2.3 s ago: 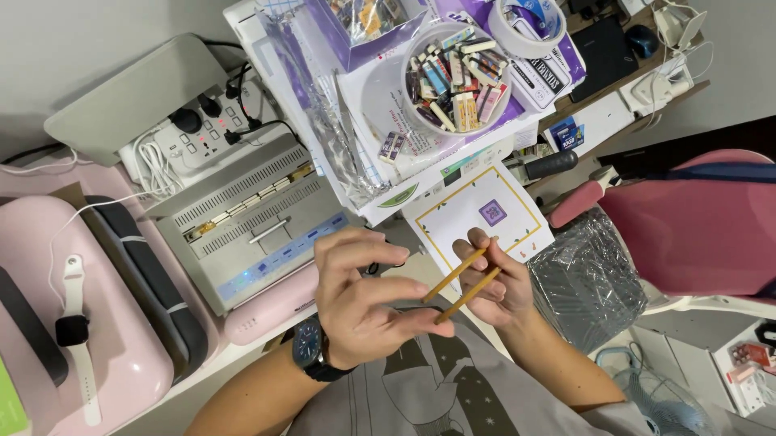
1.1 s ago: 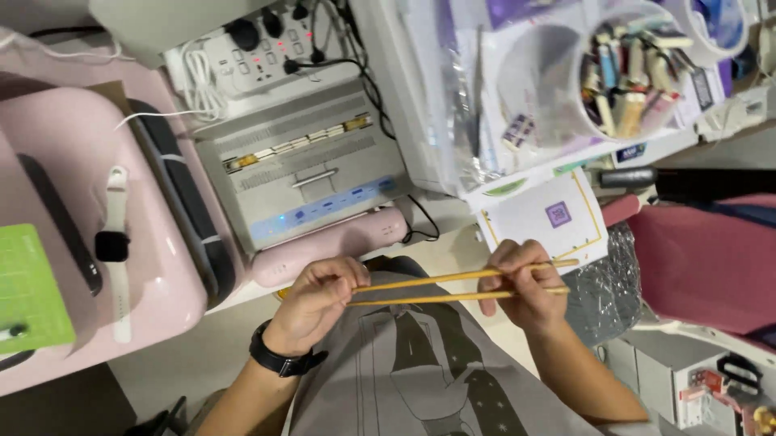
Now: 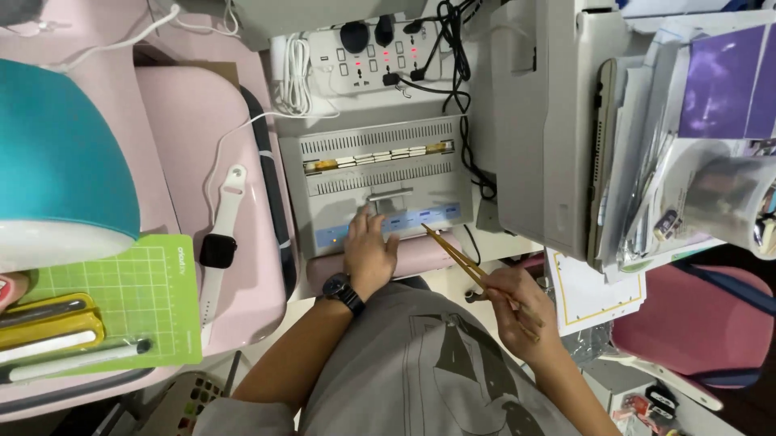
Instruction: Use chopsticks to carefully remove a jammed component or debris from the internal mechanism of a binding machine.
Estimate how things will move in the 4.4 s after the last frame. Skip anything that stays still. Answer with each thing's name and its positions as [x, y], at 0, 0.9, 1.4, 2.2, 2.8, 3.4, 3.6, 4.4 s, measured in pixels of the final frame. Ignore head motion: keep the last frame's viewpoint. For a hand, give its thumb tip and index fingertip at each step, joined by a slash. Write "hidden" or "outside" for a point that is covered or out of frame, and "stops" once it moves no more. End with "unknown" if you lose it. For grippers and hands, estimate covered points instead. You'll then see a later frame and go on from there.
pair of wooden chopsticks: [475, 274] [467, 201] [467, 193] [466, 194] [464, 192] [464, 191] [464, 193] [447, 176]
left hand: [397, 233]/[385, 216] [412, 232]/[399, 202] [399, 215]/[399, 199] [400, 211]/[399, 192] [399, 209]/[399, 193] [397, 210]/[400, 189] [397, 213]/[401, 189] [399, 222]/[401, 192]
right hand: [493, 288]/[484, 284] [470, 211]/[461, 202] [467, 198]/[459, 189] [469, 197]/[462, 188] [467, 200]/[461, 191] [468, 200]/[461, 192] [468, 200]/[461, 192] [463, 168]/[455, 168]

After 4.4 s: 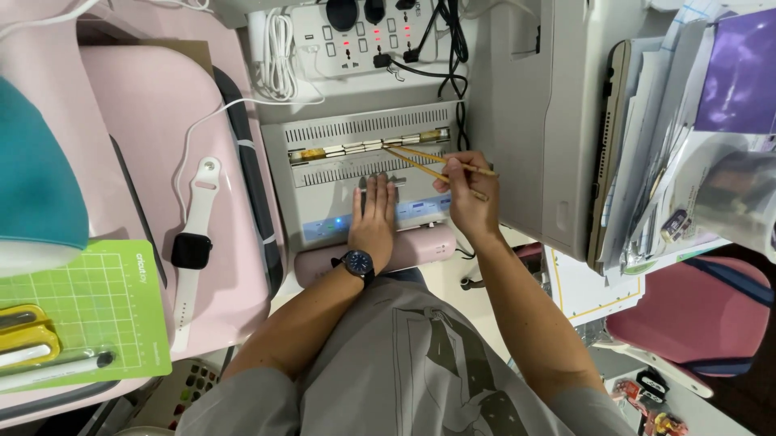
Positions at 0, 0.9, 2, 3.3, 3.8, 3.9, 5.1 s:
pair of wooden chopsticks: [438, 168] [468, 200] [476, 211] [476, 219] stops
left hand: [390, 214]/[391, 184] [403, 193]/[393, 145] [407, 199]/[398, 152] [403, 197]/[386, 150] [402, 191]/[389, 143] [403, 192]/[389, 144] [411, 198]/[389, 148]
right hand: [455, 160]/[446, 159] [481, 202]/[472, 197] [492, 216]/[483, 211] [493, 226]/[484, 221] [488, 225]/[481, 219] stops

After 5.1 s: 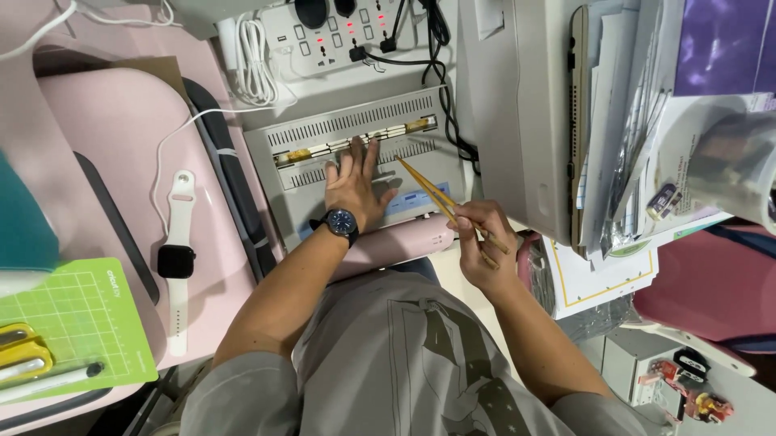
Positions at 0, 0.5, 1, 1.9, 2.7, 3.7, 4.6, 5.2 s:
pair of wooden chopsticks: [451, 210] [456, 209] [463, 207] [468, 206] [470, 207] [478, 208] [463, 212] [459, 214]
left hand: [397, 189]/[370, 140] [402, 184]/[374, 135] [405, 186]/[389, 134] [417, 181]/[408, 130] [419, 179]/[410, 129] [412, 175]/[406, 140] [344, 173]/[319, 150] [337, 171]/[316, 150]
right hand: [463, 216]/[456, 209] [467, 216]/[461, 211] [475, 216]/[468, 209] [480, 213]/[472, 208] [487, 219]/[478, 213] [495, 218]/[486, 212] [479, 223]/[470, 215] [479, 224]/[470, 218]

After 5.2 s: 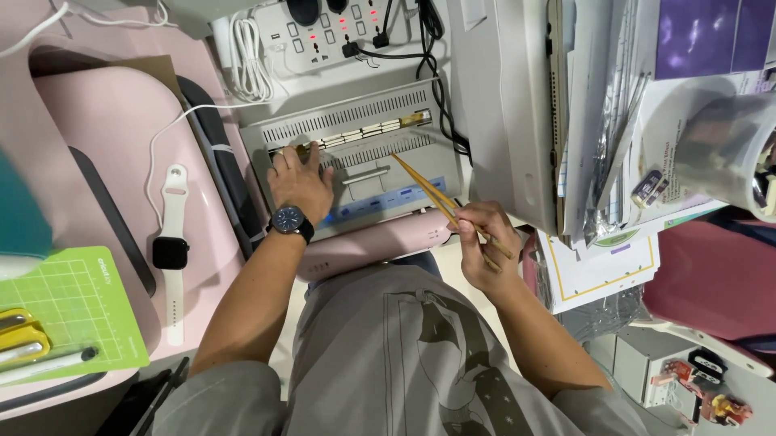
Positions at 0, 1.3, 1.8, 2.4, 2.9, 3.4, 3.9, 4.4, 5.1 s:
pair of wooden chopsticks: [446, 207] [446, 217] [445, 230] [446, 247] [445, 254] [450, 258] stops
left hand: [332, 167]/[312, 147] [305, 166]/[298, 144] [276, 151]/[277, 150] [270, 158]/[268, 181] [268, 169]/[276, 164] [312, 187]/[314, 153] [311, 186]/[316, 148] [302, 141]/[319, 128] [287, 129]/[366, 116]
right hand: [466, 217]/[456, 211] [465, 228]/[456, 222] [463, 243]/[453, 236] [461, 258]/[452, 252] [459, 263]/[451, 257] [463, 269]/[455, 263] [468, 269]/[459, 263] [469, 272]/[461, 264] [463, 271]/[456, 269]

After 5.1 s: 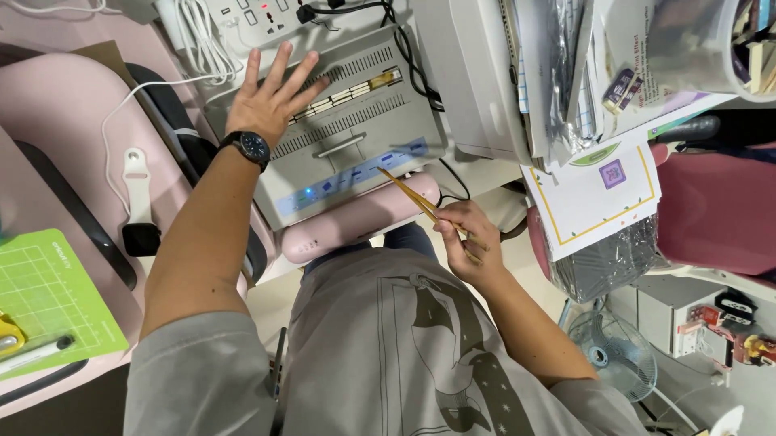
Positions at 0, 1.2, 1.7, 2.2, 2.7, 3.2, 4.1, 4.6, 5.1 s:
pair of wooden chopsticks: [432, 212] [423, 208] [428, 206] [432, 209] [425, 211] [430, 212] [425, 207] [421, 201] [420, 192]
left hand: [247, 103]/[328, 80] [272, 138]/[305, 112] [265, 145]/[307, 116] [275, 143]/[312, 123] [286, 134]/[277, 144] [273, 157]/[290, 126] [300, 127]/[305, 115] [305, 133]/[295, 130] [300, 128]/[290, 127]
right hand: [443, 222]/[436, 222] [434, 215]/[426, 215] [440, 215]/[429, 211] [443, 217]/[434, 218] [438, 220]/[426, 215] [442, 221]/[433, 219] [436, 216]/[428, 217] [431, 209]/[423, 203] [431, 200]/[420, 194]

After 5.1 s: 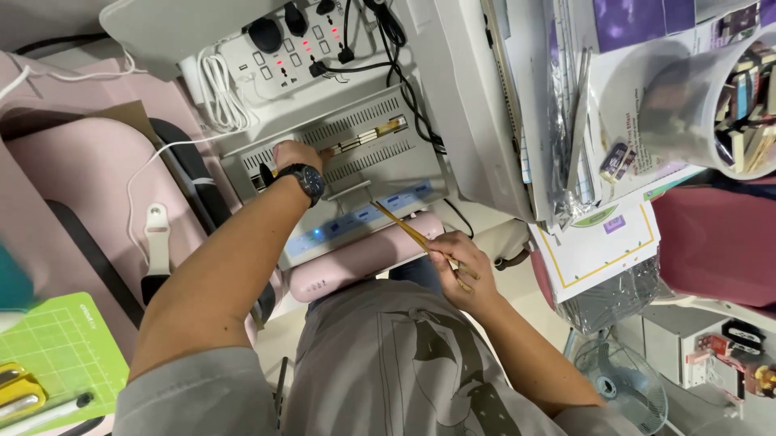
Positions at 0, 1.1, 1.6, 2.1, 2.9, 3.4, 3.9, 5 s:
pair of wooden chopsticks: [424, 242] [441, 250] [445, 250] [441, 247] [445, 243] [445, 241] [427, 227] [401, 202]
left hand: [308, 171]/[298, 170] [313, 168]/[301, 168] [323, 160]/[311, 164] [318, 157]/[309, 157] [338, 176]/[336, 143] [338, 161]/[358, 135] [353, 209]/[349, 186] [364, 208]/[357, 184]
right hand: [436, 250]/[425, 244] [451, 257]/[441, 251] [453, 257]/[444, 250] [451, 254]/[440, 247] [455, 251]/[445, 244] [456, 249]/[445, 243] [436, 233]/[429, 225] [411, 204]/[403, 201]

